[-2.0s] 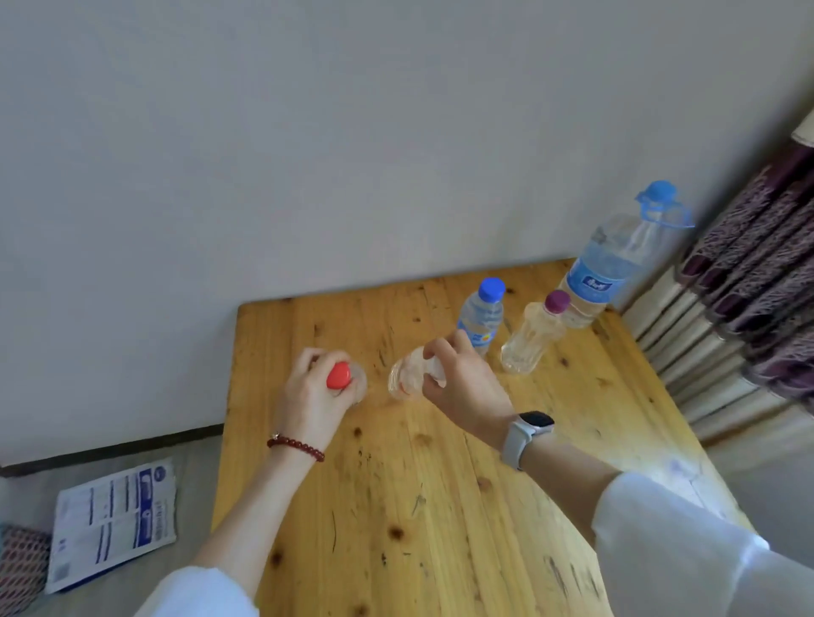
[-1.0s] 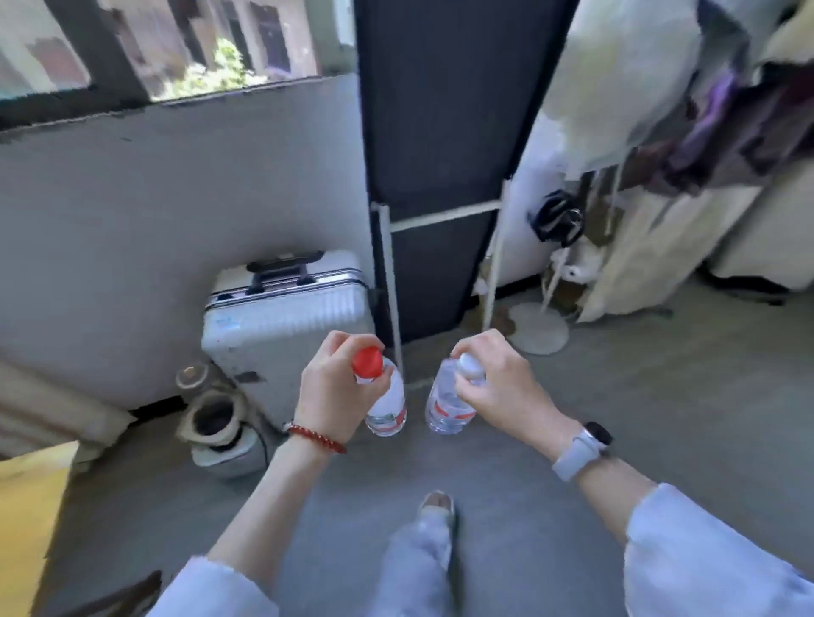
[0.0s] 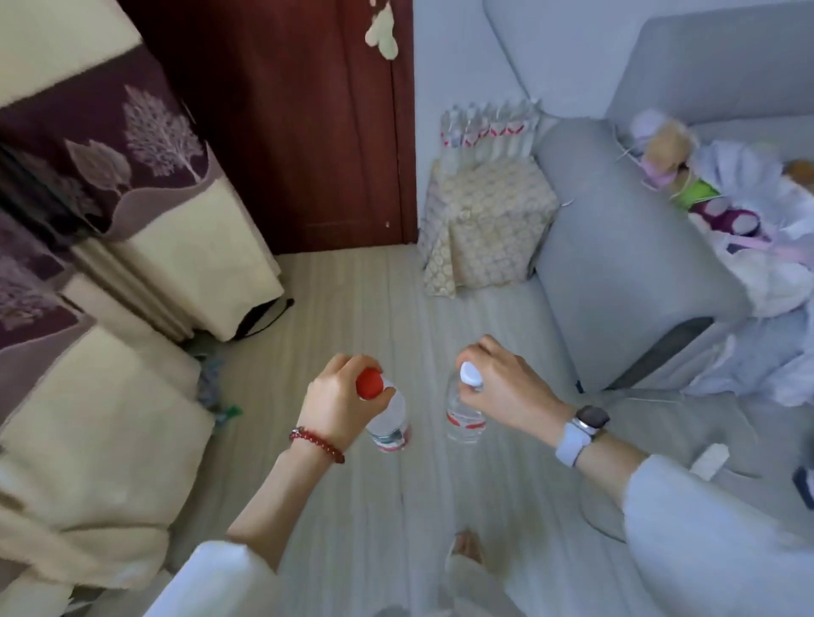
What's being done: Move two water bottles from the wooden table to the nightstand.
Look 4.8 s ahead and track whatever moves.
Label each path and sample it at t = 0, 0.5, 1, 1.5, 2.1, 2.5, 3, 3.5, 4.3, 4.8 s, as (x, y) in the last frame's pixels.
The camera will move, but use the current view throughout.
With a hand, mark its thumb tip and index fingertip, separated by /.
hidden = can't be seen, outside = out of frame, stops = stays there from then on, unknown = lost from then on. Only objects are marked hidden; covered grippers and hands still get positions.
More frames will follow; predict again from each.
red-capped water bottle: (384, 412) (435, 185) (486, 118) (500, 120) (493, 119) (492, 119) hidden hidden hidden hidden
white-capped bottle with red label: (467, 405) (485, 209) (516, 136) (511, 136) (502, 138) (502, 139) (509, 136) stops
left hand: (385, 398)/(374, 379) (447, 174)/(441, 163) (492, 108)/(486, 103) (496, 126)/(498, 117) (490, 127)/(488, 116) (487, 130)/(487, 118) (475, 93)/(466, 90) (361, 178)/(347, 181) unknown
right hand: (464, 386)/(461, 371) (490, 176)/(489, 172) (518, 105)/(519, 104) (517, 111)/(516, 109) (507, 116)/(505, 108) (506, 116)/(503, 111) (493, 81)/(489, 83) (373, 155)/(364, 163) unknown

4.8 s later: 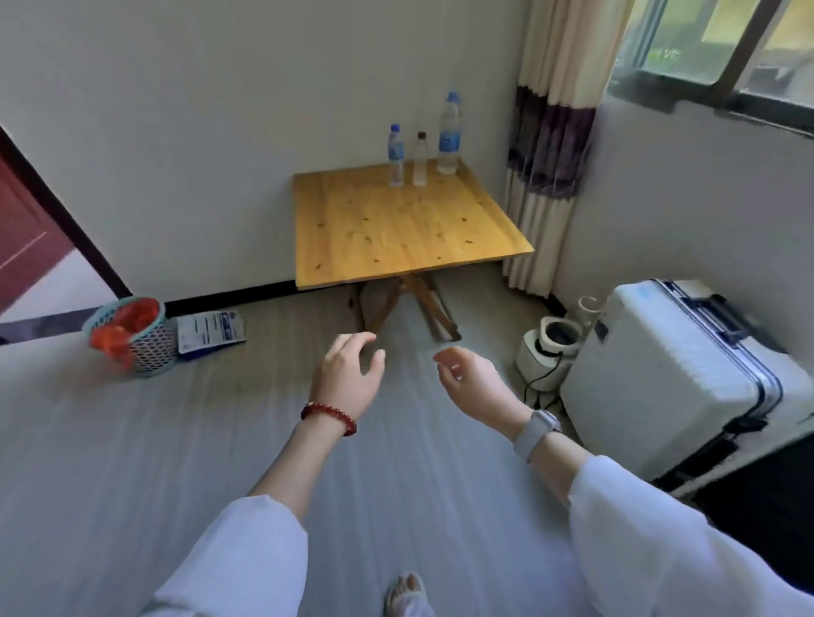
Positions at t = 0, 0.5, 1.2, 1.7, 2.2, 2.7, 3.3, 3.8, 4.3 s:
small blue-capped water bottle: (396, 156) (396, 156) (396, 156) (398, 150) (424, 160) (531, 218) outside hidden hidden
purple-capped clear bottle: (420, 160) (420, 160) (420, 160) (420, 159) (460, 169) (559, 269) outside hidden hidden
left hand: (377, 356)/(375, 343) (413, 185)/(411, 182) (401, 127)/(395, 121) (402, 127)/(395, 131) (432, 134)/(426, 139) (548, 196)/(547, 194) outside unknown
right hand: (445, 366)/(437, 365) (452, 193)/(448, 194) (427, 130)/(429, 126) (418, 138)/(423, 137) (455, 141)/(464, 141) (564, 220)/(570, 231) outside unknown

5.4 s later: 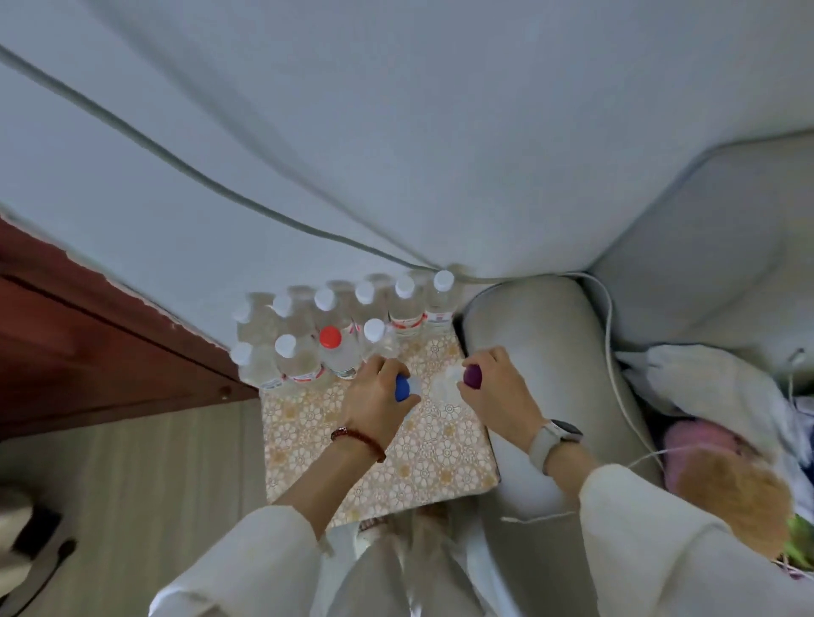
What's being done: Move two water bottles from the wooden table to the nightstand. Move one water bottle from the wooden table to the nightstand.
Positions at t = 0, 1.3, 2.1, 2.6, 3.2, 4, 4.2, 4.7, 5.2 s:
small blue-capped water bottle: (402, 394) (424, 333) (418, 349) stops
purple-capped clear bottle: (458, 384) (447, 337) hidden hidden hidden hidden hidden hidden hidden
left hand: (416, 392)/(402, 371) (411, 351)/(413, 323) outside unknown
right hand: (459, 380)/(466, 363) (446, 330)/(444, 308) outside unknown

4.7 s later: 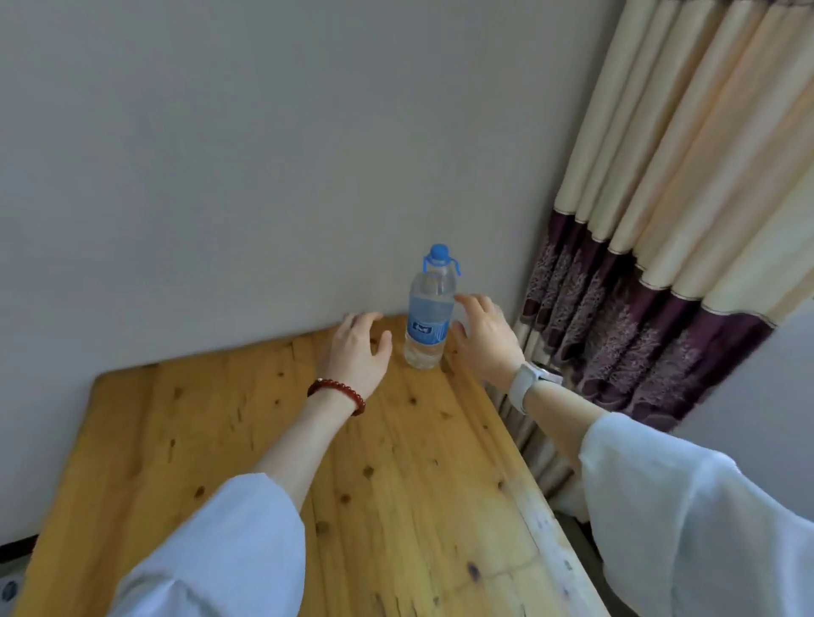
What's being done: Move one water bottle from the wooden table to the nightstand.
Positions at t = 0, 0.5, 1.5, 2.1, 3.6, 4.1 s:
large blue-labelled water bottle: (430, 312) (429, 324) (487, 427) outside hidden hidden
left hand: (386, 326)/(378, 311) (409, 318)/(388, 280) (524, 451)/(507, 380) outside unknown
right hand: (458, 320)/(457, 292) (438, 289)/(456, 298) (529, 403)/(550, 395) outside unknown

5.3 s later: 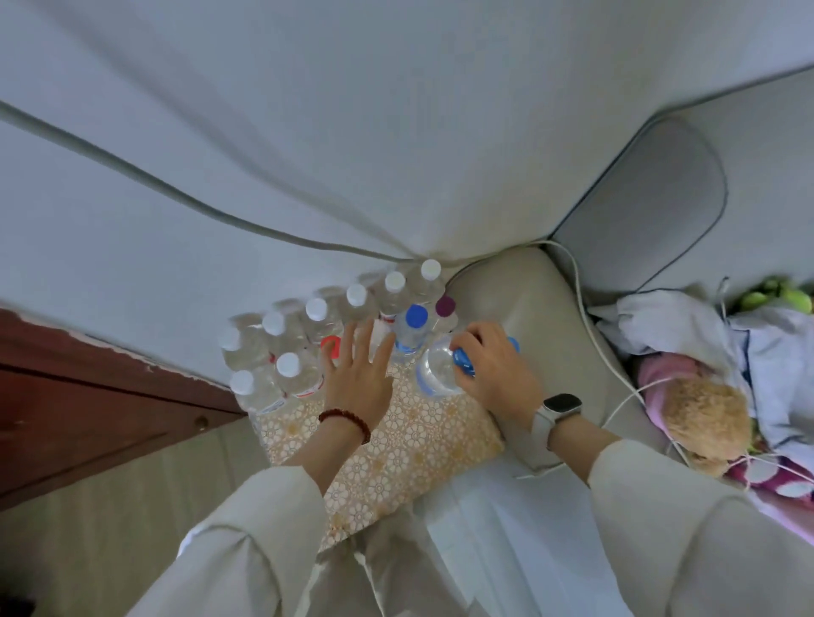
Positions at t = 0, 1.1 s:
left hand: (384, 388)/(383, 340) (368, 376)/(352, 326)

